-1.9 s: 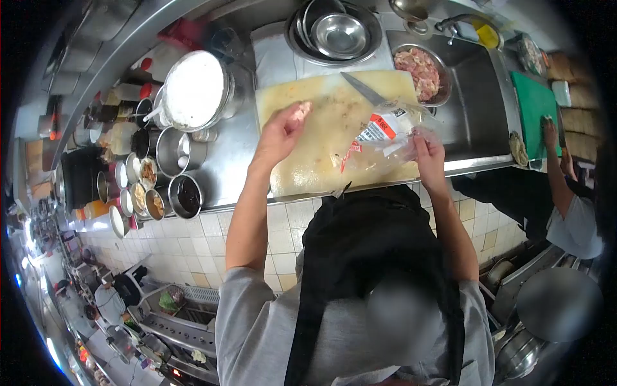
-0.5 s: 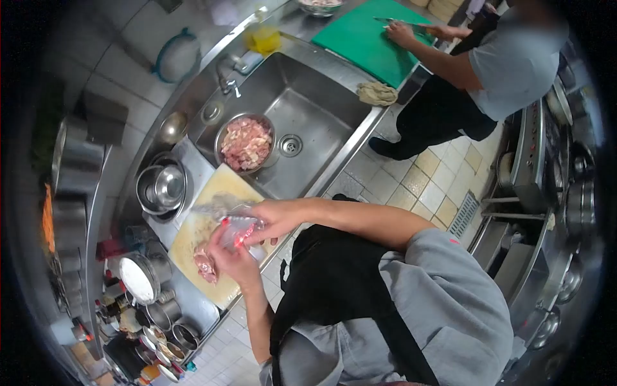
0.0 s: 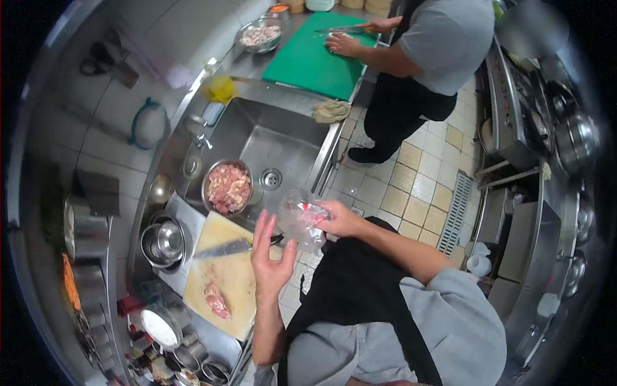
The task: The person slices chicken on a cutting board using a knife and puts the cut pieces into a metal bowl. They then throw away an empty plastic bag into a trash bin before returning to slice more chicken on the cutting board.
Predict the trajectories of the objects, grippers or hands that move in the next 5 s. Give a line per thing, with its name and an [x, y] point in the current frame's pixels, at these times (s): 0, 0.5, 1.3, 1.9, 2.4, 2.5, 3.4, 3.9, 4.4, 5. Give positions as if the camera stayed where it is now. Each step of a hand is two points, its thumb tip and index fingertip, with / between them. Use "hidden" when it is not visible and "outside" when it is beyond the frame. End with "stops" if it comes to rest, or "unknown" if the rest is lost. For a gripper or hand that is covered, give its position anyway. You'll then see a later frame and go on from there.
clear plastic bag with red label: [303, 218] [398, 196] [465, 145] [485, 109] [454, 83] [447, 81] [386, 58] [386, 58] [386, 58] hidden
left hand: [290, 241]/[277, 216] [430, 210]/[432, 171] [489, 130]/[494, 122] [508, 94]/[508, 89] [484, 74]/[480, 68] [473, 70]/[468, 65] [401, 35]/[393, 43] [427, 69]/[420, 73] [446, 60]/[439, 61] [489, 106]/[487, 106]
right hand: [311, 222]/[301, 213] [420, 198]/[414, 188] [504, 166]/[501, 166] [520, 167]/[519, 167] [524, 137]/[522, 138] [518, 136]/[516, 137] [506, 114]/[505, 117] [504, 107]/[504, 111] [500, 149]/[498, 152] [490, 191]/[487, 192]

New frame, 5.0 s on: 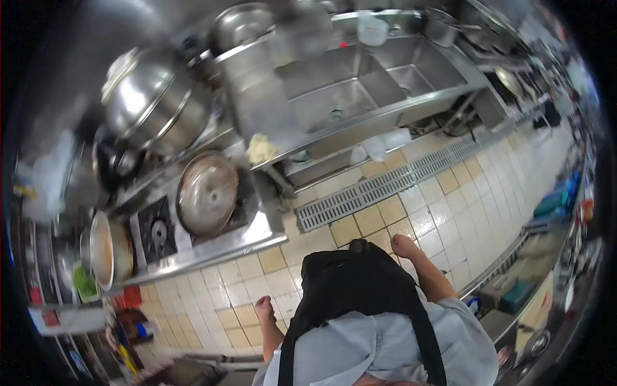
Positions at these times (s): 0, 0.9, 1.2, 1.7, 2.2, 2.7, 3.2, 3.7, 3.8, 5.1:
left hand: [267, 297]/[267, 297] [320, 208]/[318, 208] [349, 193]/[346, 193] [404, 202]/[399, 200] [439, 200]/[435, 201] [499, 169]/[495, 168] [523, 204]/[520, 201] [542, 231]/[540, 228] [545, 243]/[543, 241] [554, 296]/[553, 294]
right hand: [392, 242]/[393, 244] [416, 264]/[416, 264] [417, 289]/[416, 289] [462, 295]/[460, 294] [469, 294]/[465, 296] [521, 268]/[519, 268] [516, 297]/[515, 298] [534, 321]/[533, 323] [532, 325]/[532, 328] [528, 313]/[527, 319]

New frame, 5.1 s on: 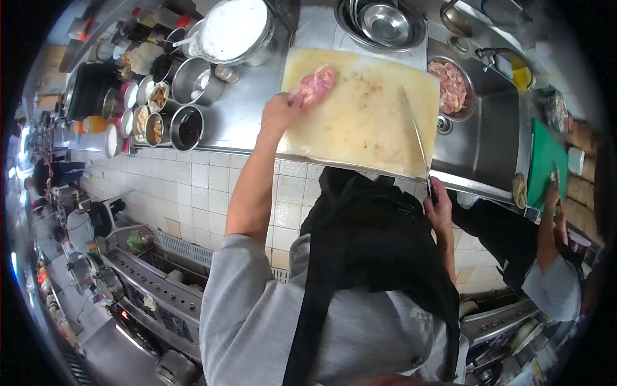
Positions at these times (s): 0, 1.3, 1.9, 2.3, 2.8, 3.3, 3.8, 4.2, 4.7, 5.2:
large knife with black handle: [418, 140] [416, 142] [415, 143] [414, 142] [423, 142] [421, 136] [396, 124] [391, 129] [375, 102] [394, 154]
raw chicken thigh piece: [315, 87] [317, 111] [312, 112] [317, 110] [330, 102] [380, 103] [375, 104] [374, 104] [375, 102] [381, 110]
left hand: [300, 96]/[295, 99] [311, 95]/[309, 94] [292, 108]/[294, 107] [317, 120]/[311, 118] [336, 95]/[331, 91] [367, 101]/[354, 87] [370, 123]/[370, 113] [364, 124]/[365, 117] [366, 126]/[367, 120] [363, 117]/[361, 106]
right hand: [430, 199]/[432, 179] [424, 201]/[429, 177] [422, 198]/[428, 175] [421, 198]/[429, 173] [428, 194]/[433, 176] [429, 182]/[429, 175] [415, 172]/[417, 164] [406, 177]/[408, 167] [390, 141]/[394, 141] [406, 187]/[411, 185]

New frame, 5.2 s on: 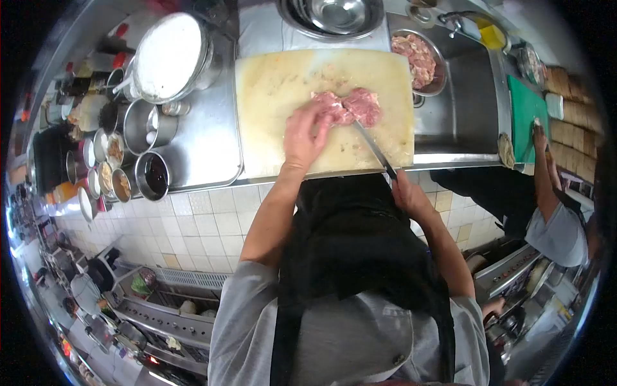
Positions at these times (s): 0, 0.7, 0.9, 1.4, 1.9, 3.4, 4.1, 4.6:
large knife with black handle: [374, 150] [383, 135] [386, 136] [374, 139] [370, 120] [353, 121] [333, 100] [344, 125]
raw chicken thigh piece: [351, 107] [367, 95] stops
smaller raw chicken half: hidden [342, 121] [335, 123] [293, 98] [329, 107] [328, 106] [320, 103] [324, 107]
left hand: [334, 122]/[329, 111] [338, 122]/[331, 121] [334, 121]/[326, 120] [294, 90]/[286, 89] [317, 95]/[311, 71] [326, 115]/[312, 90] stops
right hand: [393, 182]/[398, 178] [398, 164]/[397, 162] [398, 165]/[395, 160] [401, 182]/[405, 179] [392, 160]/[398, 158] [375, 158]/[380, 156] [351, 128]/[357, 129] [364, 161]/[370, 163]

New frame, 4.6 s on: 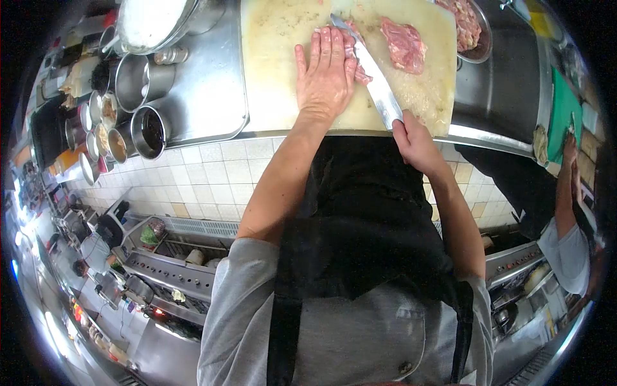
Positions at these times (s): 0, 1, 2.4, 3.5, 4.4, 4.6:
large knife with black handle: [374, 77] [400, 81] [437, 90] [445, 93] [454, 89] [456, 95]
raw chicken thigh piece: [404, 45] [404, 45] [364, 52] [421, 59] [491, 70] [506, 70]
smaller raw chicken half: [351, 53] [350, 51] [277, 46] stops
small raw chicken strip: hidden hidden hidden [376, 27] [427, 40] [427, 42]
left hand: [352, 62]/[334, 32] [345, 47]/[327, 47] [347, 54]/[328, 46] [366, 23]/[363, 15] [434, 51]/[428, 51] [429, 47]/[423, 42]
right hand: [394, 123]/[400, 126] [419, 139]/[423, 128] [442, 144]/[444, 134] [454, 148]/[455, 141] [456, 147]/[459, 147] [461, 151]/[463, 152]

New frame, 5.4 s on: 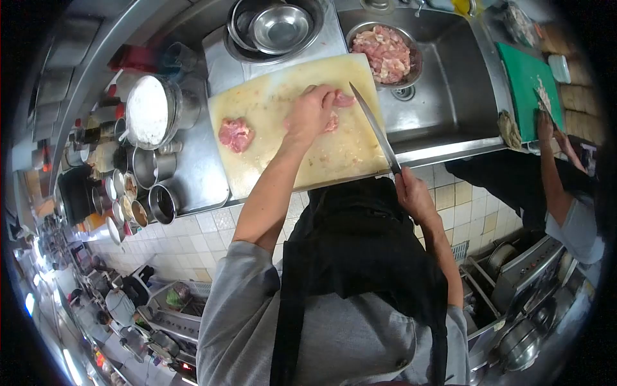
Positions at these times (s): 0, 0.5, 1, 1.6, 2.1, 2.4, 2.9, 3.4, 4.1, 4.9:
large knife with black handle: [378, 130] [380, 131] [374, 128] [375, 126] [377, 106] [380, 117] [373, 125] [369, 117] [414, 146] [376, 127]
small raw chicken strip: [343, 99] [340, 96] [339, 95] [339, 94] [343, 91] [344, 92] [346, 92] [347, 94] [357, 99] hidden
left hand: [336, 97]/[332, 94] [331, 97]/[330, 88] [339, 101]/[340, 97] [339, 104]/[340, 99] [337, 100]/[335, 92] [346, 100]/[349, 93] [347, 103]/[346, 99] [348, 102]/[346, 100] [360, 105]/[359, 99] [315, 127]/[304, 127]
right hand: [398, 177]/[402, 176] [401, 176]/[405, 173] [402, 170]/[405, 167] [406, 165]/[409, 161] [408, 150]/[412, 150] [406, 160]/[411, 159] [400, 166]/[404, 165] [396, 159]/[398, 158] [418, 194]/[421, 196] [399, 171]/[401, 165]

